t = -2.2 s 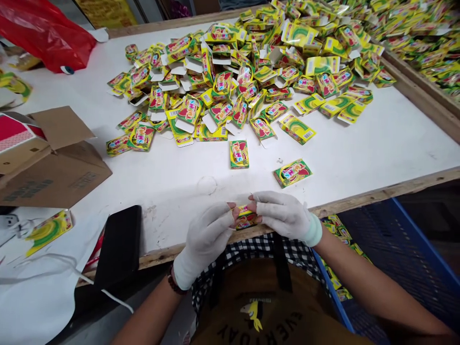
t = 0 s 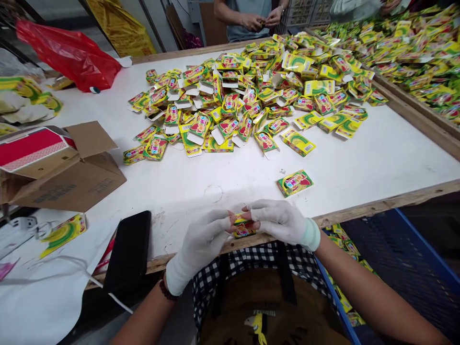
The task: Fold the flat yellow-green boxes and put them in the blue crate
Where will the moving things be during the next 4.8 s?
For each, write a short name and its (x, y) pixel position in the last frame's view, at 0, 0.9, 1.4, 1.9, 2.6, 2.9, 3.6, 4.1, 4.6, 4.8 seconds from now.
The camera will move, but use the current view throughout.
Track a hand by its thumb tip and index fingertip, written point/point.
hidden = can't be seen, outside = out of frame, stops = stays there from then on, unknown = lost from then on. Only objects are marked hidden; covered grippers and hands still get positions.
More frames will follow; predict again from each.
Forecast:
yellow-green box: hidden (237, 170) (245, 205) (246, 218) (249, 221) (251, 224) hidden hidden hidden hidden
yellow-green box: (226, 128) (226, 128) (226, 128) (226, 128) (226, 128) (226, 128) (244, 169) (240, 192) (223, 193) (228, 201)
left hand: (227, 230)/(236, 228) (237, 178)/(228, 174) (242, 203)/(230, 195) (238, 206)/(233, 196) (236, 213)/(241, 209) (242, 231)/(249, 224) (236, 180)/(237, 160) (237, 194)/(226, 181) (228, 192)/(232, 187) (226, 195)/(216, 185)
right hand: (256, 229)/(243, 221) (257, 201)/(247, 190) (258, 203)/(259, 185) (252, 203)/(249, 195) (256, 208)/(250, 209) (263, 228)/(254, 221) (290, 207)/(281, 184) (243, 198)/(241, 191) (235, 198)/(232, 195) (243, 203)/(244, 193)

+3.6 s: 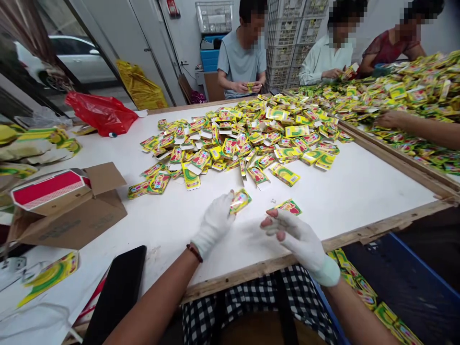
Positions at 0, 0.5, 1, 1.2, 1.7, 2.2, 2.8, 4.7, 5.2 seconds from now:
yellow-green box: (239, 201) (238, 221) (224, 224) (228, 231) (233, 259) (235, 258) (240, 251) hidden hidden
yellow-green box: (288, 208) (288, 208) (288, 208) (288, 208) (288, 208) (288, 208) (288, 208) hidden (244, 247)
left hand: (233, 211)/(234, 193) (233, 225)/(224, 213) (226, 223)/(229, 218) (223, 226)/(215, 216) (227, 238)/(222, 231) (230, 244)/(231, 241) (222, 242)/(230, 234) unknown
right hand: (278, 235)/(270, 214) (239, 228)/(238, 221) (231, 229)/(229, 226) (239, 233)/(240, 223) (242, 239)/(236, 228) (239, 240)/(235, 239) (250, 242)/(243, 235) unknown

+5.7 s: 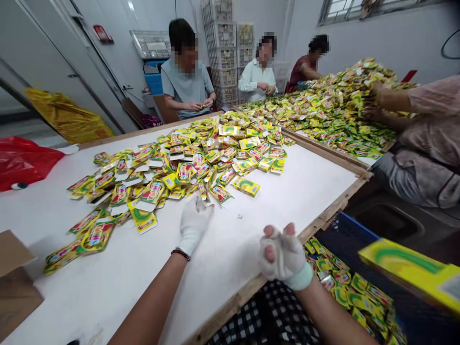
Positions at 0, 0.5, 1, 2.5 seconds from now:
yellow-green box: (203, 193) (211, 261) (213, 280) (217, 294)
left hand: (209, 204)/(200, 199) (204, 262)/(205, 257) (201, 284)/(196, 267) (192, 287)/(189, 275)
right hand: (288, 224)/(262, 235) (219, 263)/(207, 248) (221, 268)/(216, 256) (216, 277)/(211, 276)

